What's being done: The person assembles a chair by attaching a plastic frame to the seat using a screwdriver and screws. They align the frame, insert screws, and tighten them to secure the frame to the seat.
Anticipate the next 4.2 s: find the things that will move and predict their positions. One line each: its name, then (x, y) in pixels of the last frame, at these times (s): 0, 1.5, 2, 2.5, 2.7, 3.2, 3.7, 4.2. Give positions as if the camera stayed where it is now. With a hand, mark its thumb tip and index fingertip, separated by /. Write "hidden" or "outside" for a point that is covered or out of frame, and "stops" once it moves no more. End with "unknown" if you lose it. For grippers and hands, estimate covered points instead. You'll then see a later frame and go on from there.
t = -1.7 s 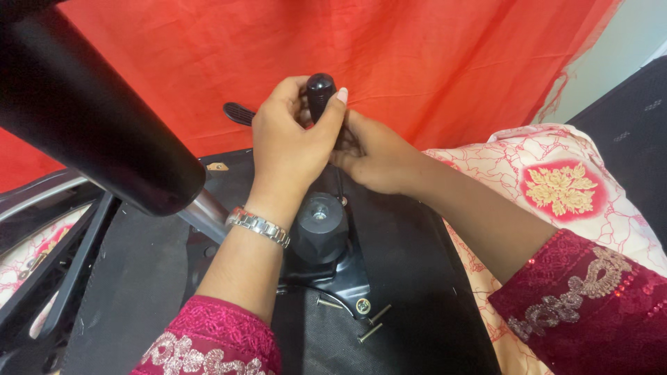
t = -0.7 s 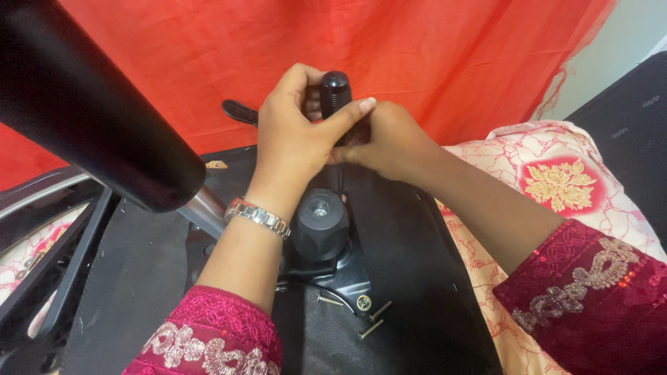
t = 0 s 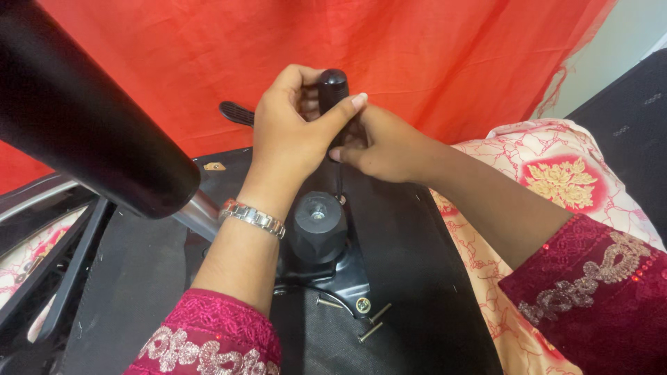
left hand: (361, 99)/(335, 86) (351, 101)/(331, 71) (348, 109)/(325, 72) (359, 114)/(338, 91) (359, 112)/(335, 88) (357, 101)/(337, 78) (357, 109)/(334, 102) (349, 110)/(324, 79)
right hand: (324, 156)/(321, 126) (330, 152)/(318, 114) (332, 156)/(316, 120) (334, 161)/(322, 140) (336, 158)/(330, 129) (330, 155)/(322, 125) (332, 162)/(332, 138) (336, 153)/(342, 127)

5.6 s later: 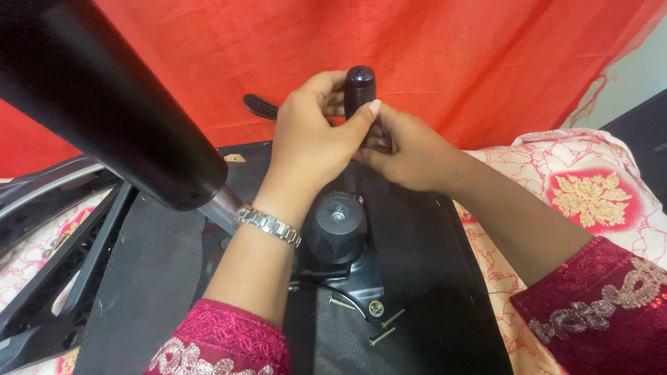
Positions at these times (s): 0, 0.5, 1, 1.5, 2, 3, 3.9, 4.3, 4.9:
black-handled screwdriver: (360, 108) (347, 116) (360, 112) (356, 110) (357, 111) (358, 104) (352, 109) (348, 113) (355, 112)
left hand: (379, 105)/(356, 81) (375, 104)/(353, 92) (371, 121)/(343, 89) (340, 133)/(327, 155) (336, 128)/(320, 140) (363, 107)/(336, 53) (362, 101)/(342, 61) (375, 111)/(346, 65) (380, 104)/(345, 87)
right hand: (350, 153)/(344, 128) (346, 161)/(341, 141) (356, 148)/(353, 112) (354, 140)/(367, 110) (350, 145)/(356, 109) (349, 139)/(347, 91) (338, 142)/(336, 108) (343, 150)/(342, 113) (341, 150)/(334, 124)

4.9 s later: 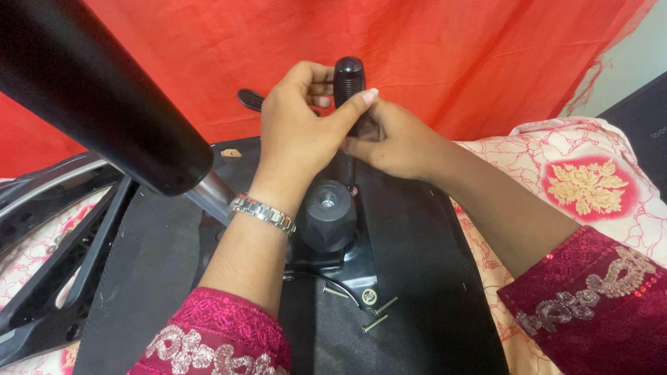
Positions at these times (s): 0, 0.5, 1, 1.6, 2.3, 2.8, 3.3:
black-handled screwdriver: (350, 104) (345, 103) (356, 96) (351, 96) (331, 105) stops
left hand: (373, 95)/(339, 80) (370, 97)/(331, 76) (371, 97)/(339, 52) (378, 89)/(346, 70) (351, 101)/(324, 74) stops
right hand: (338, 143)/(331, 117) (342, 146)/(341, 122) (349, 135)/(338, 85) (359, 135)/(355, 98) (359, 188)/(359, 181) stops

